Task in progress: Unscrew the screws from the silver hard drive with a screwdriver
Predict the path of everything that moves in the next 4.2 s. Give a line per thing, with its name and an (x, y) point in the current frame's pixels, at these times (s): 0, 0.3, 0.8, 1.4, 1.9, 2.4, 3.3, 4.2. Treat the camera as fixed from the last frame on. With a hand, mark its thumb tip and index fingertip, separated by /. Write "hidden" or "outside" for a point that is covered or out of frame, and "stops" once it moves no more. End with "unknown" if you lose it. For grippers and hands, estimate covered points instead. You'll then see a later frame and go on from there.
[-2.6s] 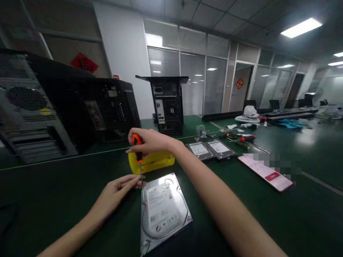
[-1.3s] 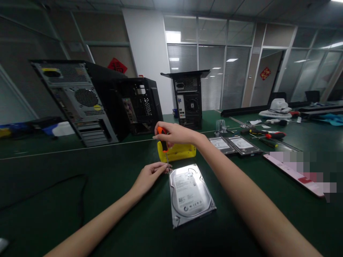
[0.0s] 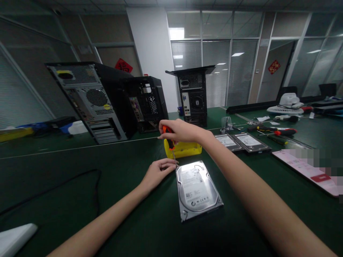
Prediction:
right hand: (160, 139)/(162, 135) (161, 139)/(165, 134) (157, 140)/(163, 135) (165, 132)/(164, 136) (153, 140)/(153, 138) (162, 137)/(162, 139) (160, 142)/(168, 140) (163, 136)/(161, 139)

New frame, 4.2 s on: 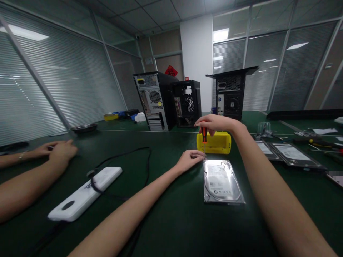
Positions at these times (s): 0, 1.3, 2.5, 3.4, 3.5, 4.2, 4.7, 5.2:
right hand: (198, 126)/(196, 128) (191, 124)/(197, 133) (195, 129)/(199, 133) (196, 130)/(196, 131) (196, 128)/(198, 131) (194, 128)/(201, 132) (197, 126)/(200, 133) (196, 124)/(201, 133)

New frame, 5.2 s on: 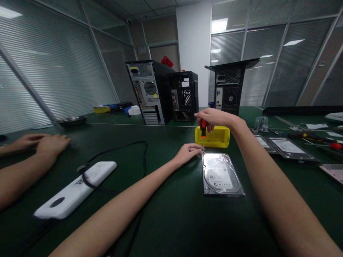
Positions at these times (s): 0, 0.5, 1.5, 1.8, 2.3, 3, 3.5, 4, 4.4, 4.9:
left hand: (201, 151)/(204, 150) (202, 151)/(204, 149) (201, 151)/(205, 149) (202, 151)/(206, 150) (206, 161)/(209, 151) (206, 162)/(210, 152) (205, 164)/(208, 154) (203, 167)/(207, 156) (205, 166)/(207, 154) (205, 165)/(208, 153)
right hand: (196, 117)/(200, 126) (196, 120)/(194, 124) (197, 117)/(198, 125) (200, 117)/(199, 124) (203, 118)/(207, 124) (198, 124)/(203, 126) (200, 128)/(201, 129) (194, 124)/(198, 123) (205, 120)/(206, 124) (209, 123)/(211, 125)

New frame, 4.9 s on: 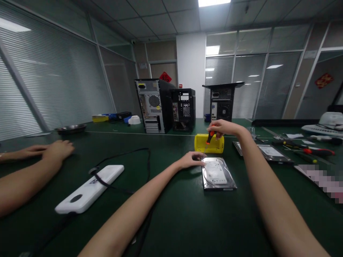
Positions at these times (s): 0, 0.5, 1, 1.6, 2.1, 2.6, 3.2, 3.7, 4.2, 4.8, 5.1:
red and black screwdriver: (208, 140) (208, 139) (203, 137) (201, 137) (204, 138) stops
right hand: (208, 130)/(209, 132) (206, 130)/(207, 131) (199, 130)/(200, 129) (197, 127)/(195, 125) (202, 126)/(197, 127) (200, 129)/(202, 129) (203, 126)/(200, 130) (205, 127)/(200, 127) (201, 128)/(198, 129) (204, 125)/(202, 131) (201, 129)/(201, 131)

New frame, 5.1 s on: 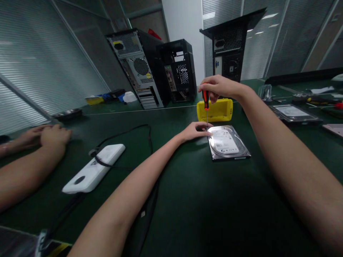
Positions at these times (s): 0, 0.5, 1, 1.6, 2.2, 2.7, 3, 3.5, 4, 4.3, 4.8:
right hand: (200, 90)/(199, 94) (200, 91)/(203, 94) (202, 84)/(199, 94) (198, 91)/(195, 95) (198, 84)/(200, 95) (197, 89)/(198, 97) (198, 88)/(194, 89) (199, 86)/(197, 94) (198, 89)/(196, 90) (198, 83)/(199, 95) (197, 90)/(197, 95)

